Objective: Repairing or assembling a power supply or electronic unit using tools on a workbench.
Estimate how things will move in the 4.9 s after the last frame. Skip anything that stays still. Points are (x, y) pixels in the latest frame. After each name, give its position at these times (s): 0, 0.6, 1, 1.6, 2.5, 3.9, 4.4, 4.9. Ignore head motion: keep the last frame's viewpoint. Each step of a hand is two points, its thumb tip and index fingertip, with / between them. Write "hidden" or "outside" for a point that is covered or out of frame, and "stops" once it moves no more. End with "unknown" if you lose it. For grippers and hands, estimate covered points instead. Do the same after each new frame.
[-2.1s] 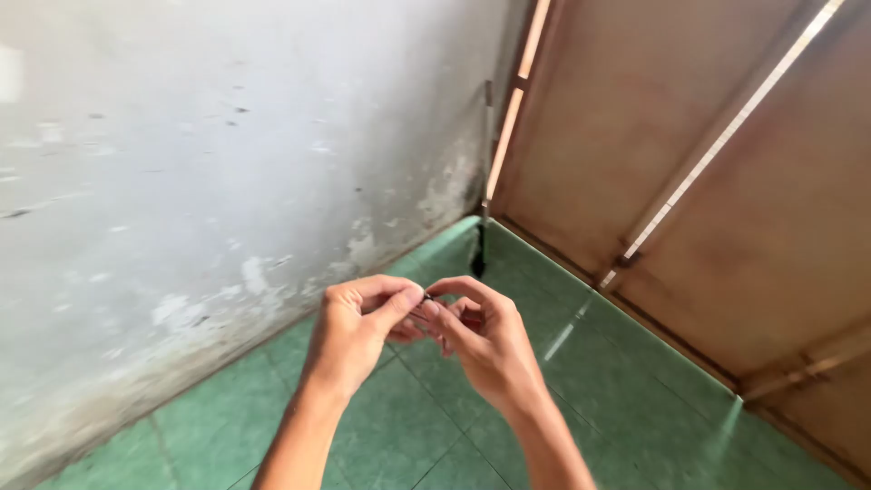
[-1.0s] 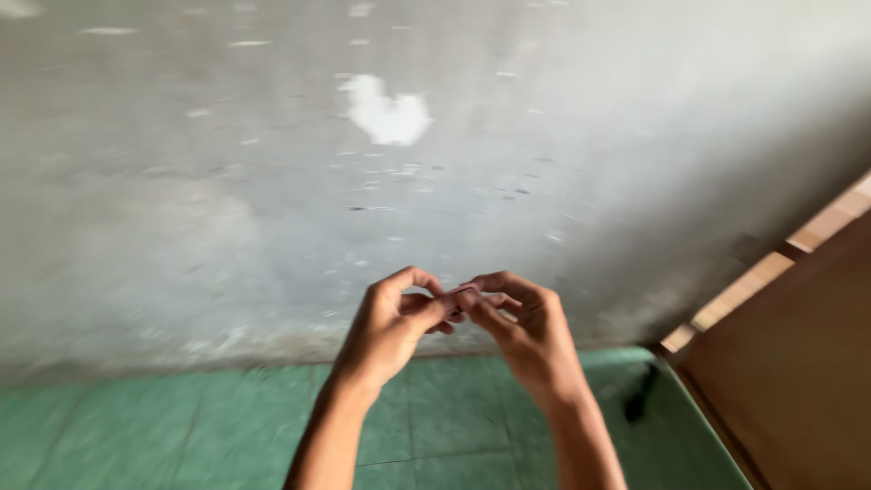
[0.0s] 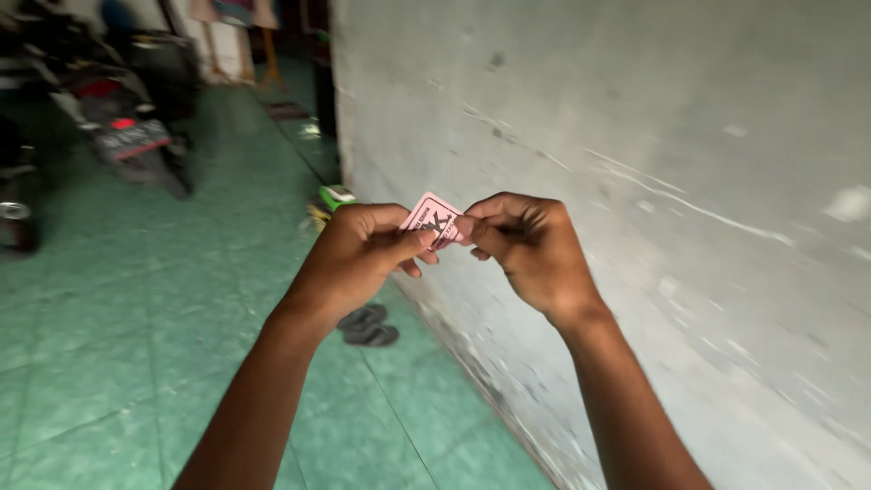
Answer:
pink AK sticker: (433, 222) (186, 37) (153, 6) outside (253, 3) (353, 37) (365, 41) (367, 12)
left hand: (432, 237)/(442, 235) (183, 44)/(191, 46) (149, 8)/(158, 16) outside (250, 4)/(253, 7) (353, 31)/(356, 32) (372, 35)/(375, 38) (366, 11)/(371, 15)
right hand: (467, 226)/(460, 223) (264, 16)/(279, 46) outside outside outside (352, 32)/(354, 36) (365, 37)/(366, 40) (368, 8)/(369, 8)

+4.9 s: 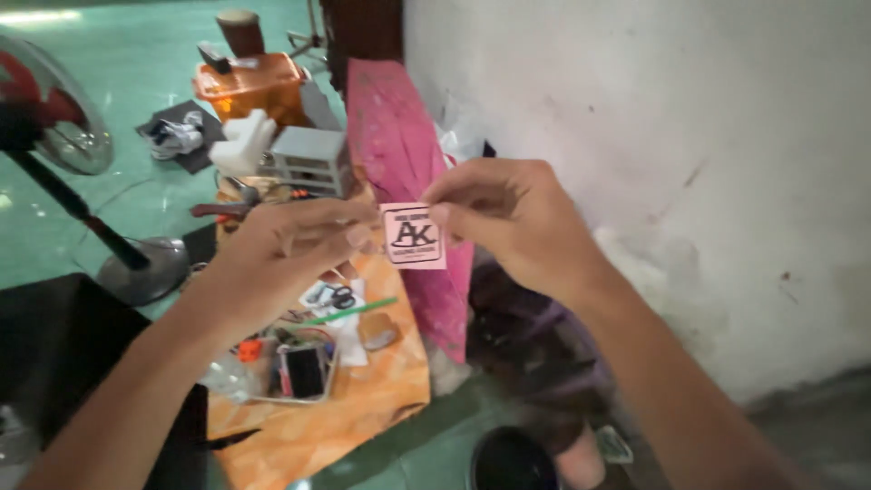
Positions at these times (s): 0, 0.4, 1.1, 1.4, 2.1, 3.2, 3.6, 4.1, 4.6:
pink AK sticker: (414, 235) (130, 201) (87, 301) (85, 311) (71, 278) outside outside outside outside
clear plastic bottle with blue cap: (226, 374) (226, 374) (216, 369) (229, 363) (221, 285) (238, 355) stops
left hand: (359, 239)/(376, 220) (85, 181)/(159, 192) (72, 309)/(88, 302) (72, 309)/(90, 311) (59, 275)/(82, 277) outside outside outside outside
right hand: (440, 215)/(430, 202) (137, 173)/(128, 160) (189, 373)/(177, 347) (206, 346)/(212, 332) (181, 244)/(191, 228) (8, 333)/(14, 314) outside outside outside

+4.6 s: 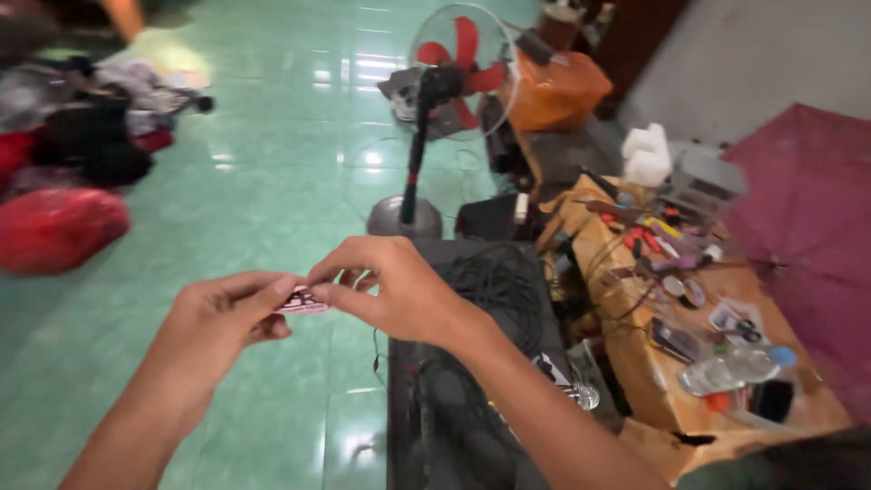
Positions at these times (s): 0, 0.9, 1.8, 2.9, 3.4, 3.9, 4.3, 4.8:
pink AK sticker: (303, 298) outside outside outside outside outside outside outside
left hand: (281, 286)/(301, 288) outside outside outside outside outside outside outside
right hand: (326, 293)/(312, 278) outside outside outside outside outside outside outside

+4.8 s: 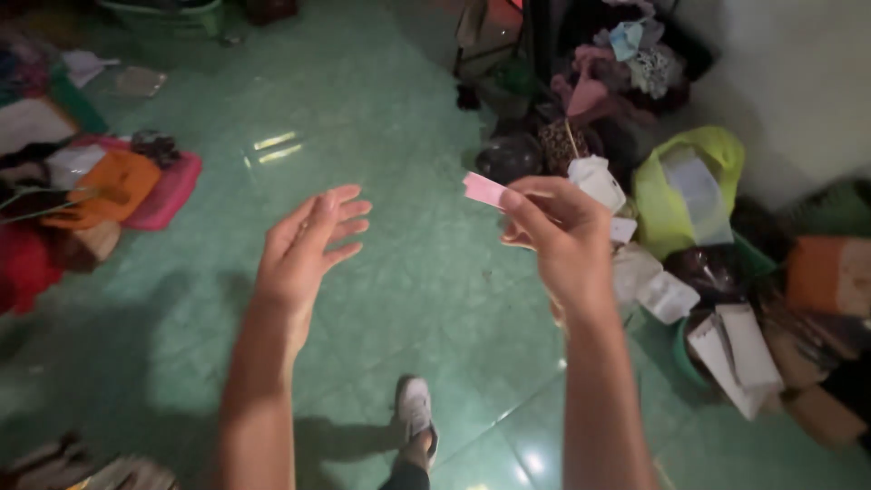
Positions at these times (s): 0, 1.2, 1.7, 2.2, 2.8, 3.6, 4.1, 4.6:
pink AK sticker: (486, 191) outside outside outside outside hidden hidden hidden
left hand: (325, 195)/(356, 189) outside outside outside outside outside outside outside
right hand: (511, 196)/(509, 190) outside outside outside outside outside outside outside

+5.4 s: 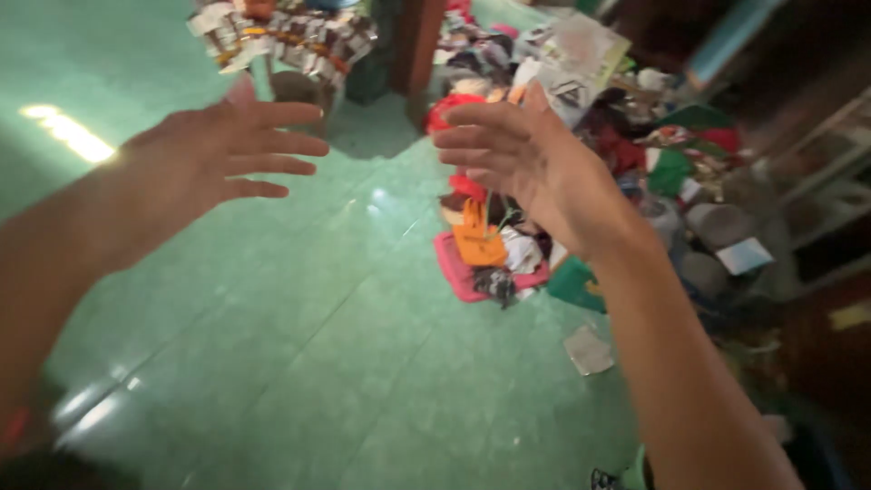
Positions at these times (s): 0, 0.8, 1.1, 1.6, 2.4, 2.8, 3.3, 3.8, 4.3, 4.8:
left hand: (241, 95)/(309, 116) outside outside outside outside outside outside outside outside outside
right hand: (538, 90)/(452, 115) outside outside outside outside outside outside outside outside outside

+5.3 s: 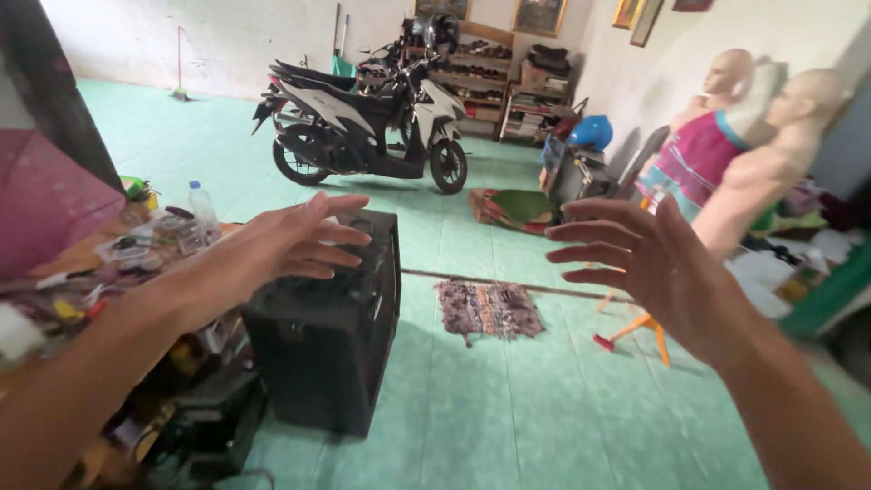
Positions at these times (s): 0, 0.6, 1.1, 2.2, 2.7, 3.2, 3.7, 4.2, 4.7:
wide brown packing tape roll: hidden hidden hidden hidden (142, 209) (142, 209) (142, 209) (141, 214) (128, 225)
left hand: (319, 193)/(364, 195) (427, 72)/(434, 84) (435, 49)/(435, 60) (308, 31)/(299, 44) (218, 72)/(207, 83) (181, 165)/(176, 173) (195, 192)/(190, 197) (166, 170)/(164, 173) (155, 187)/(153, 194)
right hand: (665, 197)/(568, 211) (560, 68)/(528, 85) (513, 39)/(494, 52) (335, 12)/(323, 26) (224, 19)/(213, 37) (117, 71)/(118, 96) (113, 148)/(111, 162) (135, 205)/(129, 213) (116, 222)/(101, 227)

